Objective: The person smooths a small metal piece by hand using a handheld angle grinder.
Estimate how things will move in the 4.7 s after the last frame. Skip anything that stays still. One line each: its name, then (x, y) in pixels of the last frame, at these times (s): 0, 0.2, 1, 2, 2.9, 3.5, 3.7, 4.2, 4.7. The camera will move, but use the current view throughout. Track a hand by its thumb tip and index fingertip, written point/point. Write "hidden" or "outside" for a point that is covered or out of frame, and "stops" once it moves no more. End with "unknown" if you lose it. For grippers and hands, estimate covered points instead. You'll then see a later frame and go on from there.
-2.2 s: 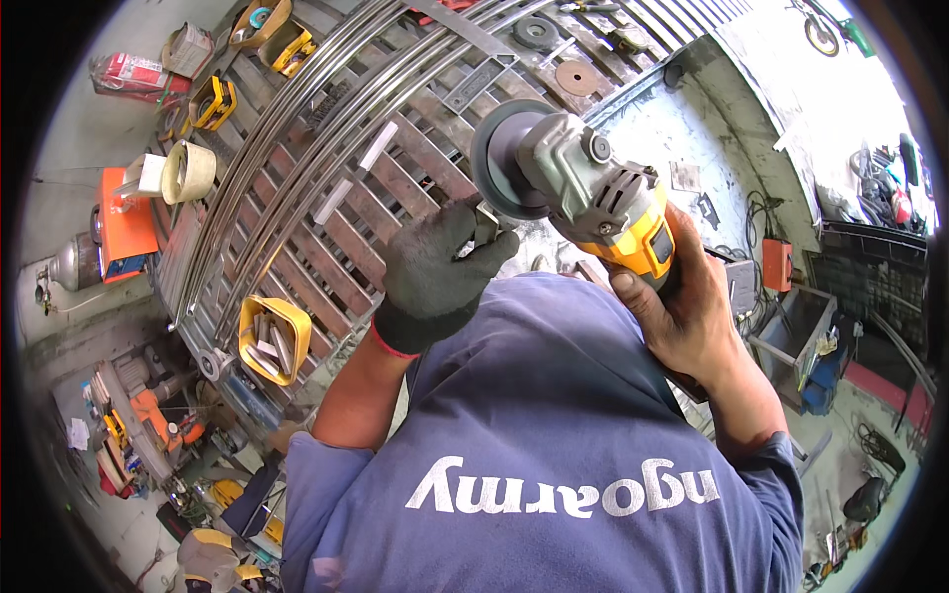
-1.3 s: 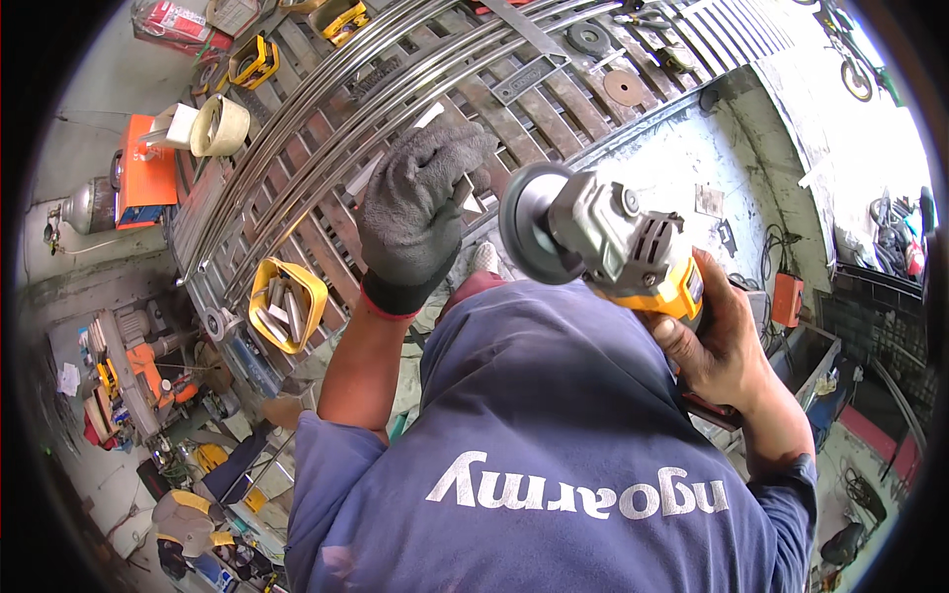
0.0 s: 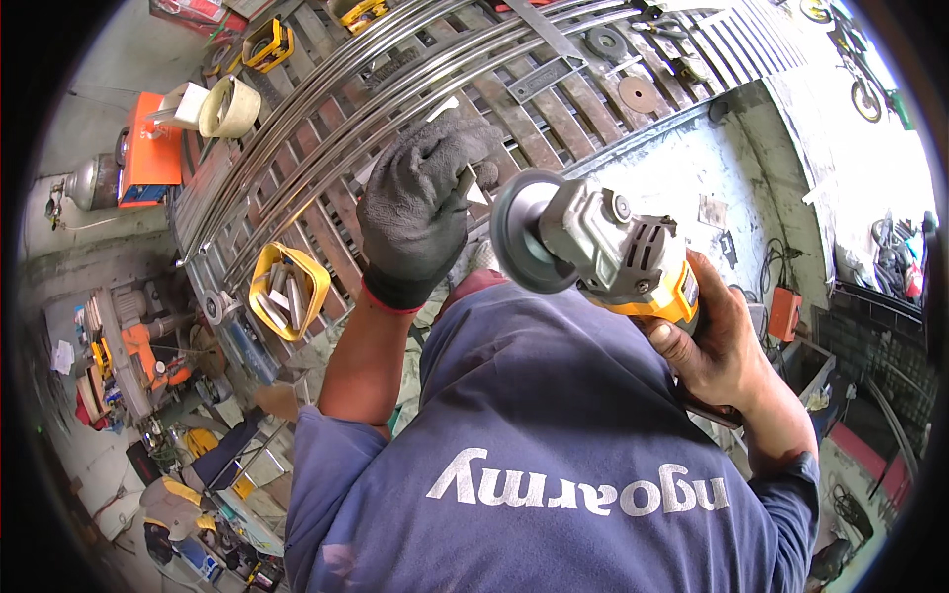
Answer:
yellow and grey angle grinder: (611, 252) (655, 243) (673, 234) (640, 259) (649, 288) (583, 259) (559, 249) (546, 239) hidden
small angled metal piece: (474, 187) (440, 158) hidden hidden (423, 167) (485, 203) stops
left hand: (476, 175)/(481, 140) (434, 183)/(421, 152) (361, 179)/(356, 163) (350, 141)/(340, 119) (435, 183)/(438, 165) (494, 204)/(490, 186) (496, 202)/(496, 190) stops
right hand: (645, 332)/(655, 247) (680, 312)/(687, 253) (683, 285)/(690, 254) (626, 319)/(660, 281) (634, 334)/(669, 295) (595, 315)/(623, 251) (573, 301)/(600, 237) (561, 288)/(586, 227) unknown

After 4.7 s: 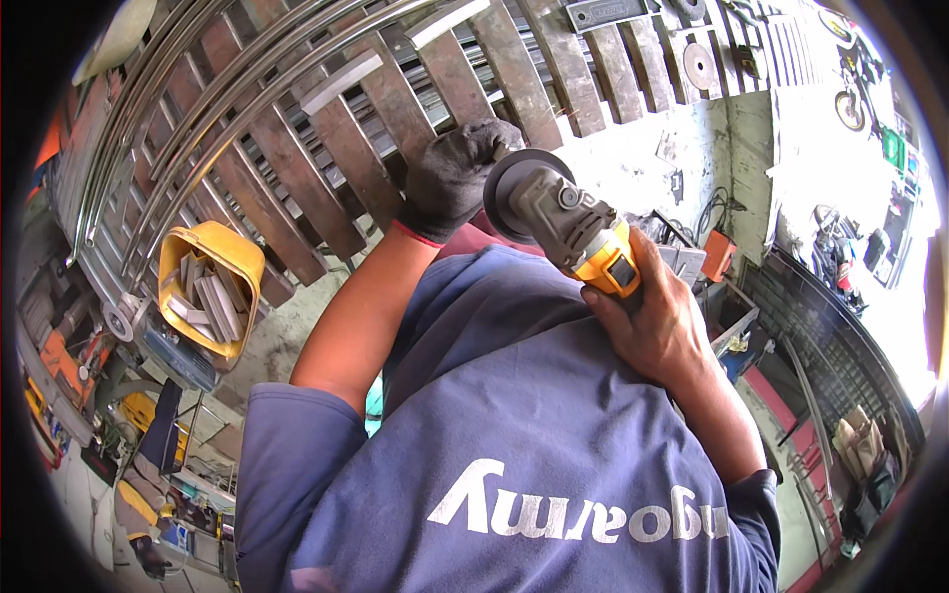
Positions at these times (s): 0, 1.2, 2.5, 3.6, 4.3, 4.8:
yellow and grey angle grinder: hidden (604, 228) (591, 218) (751, 259) (747, 278) (742, 288)
small angled metal piece: (504, 151) (506, 157) (502, 160) (617, 180) (638, 267) (646, 286)
left hand: (510, 154)/(518, 143) (512, 156)/(524, 142) (503, 156)/(522, 140) (615, 206)/(621, 186) (610, 291)/(664, 238) (633, 302)/(666, 250)

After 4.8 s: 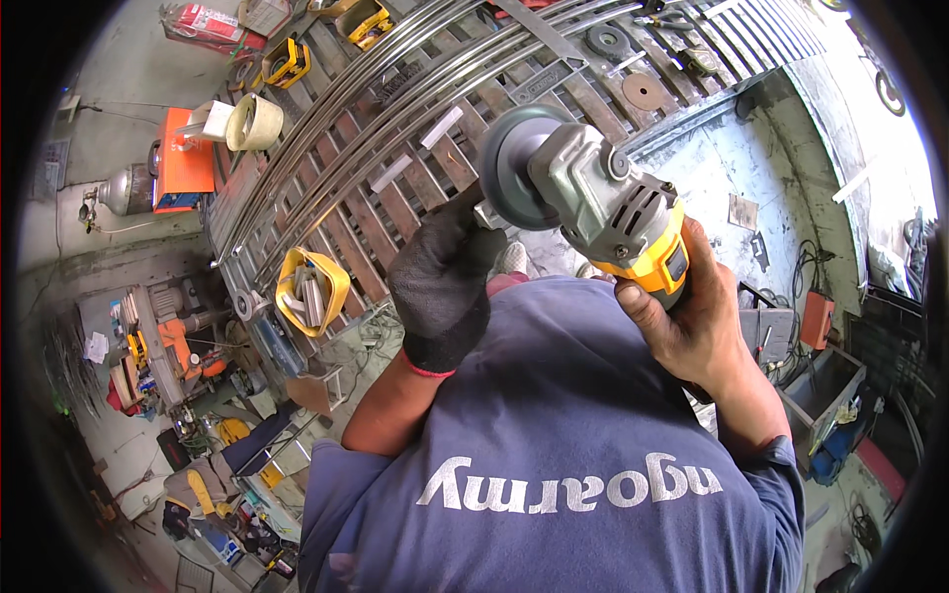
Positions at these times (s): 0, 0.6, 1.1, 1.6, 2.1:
yellow and grey angle grinder: (605, 205) (607, 276) (592, 287) (594, 290) (682, 226)
small angled metal piece: (486, 215) (431, 231) (441, 240) (434, 245) (466, 209)
left hand: (490, 233)/(477, 183) (443, 225)/(418, 182) (449, 236)/(446, 194) (448, 234)/(433, 194) (454, 183)/(438, 175)
right hand: (613, 294)/(647, 208) (655, 360)/(638, 295) (639, 376)/(626, 301) (636, 375)/(628, 299) (693, 280)/(691, 239)

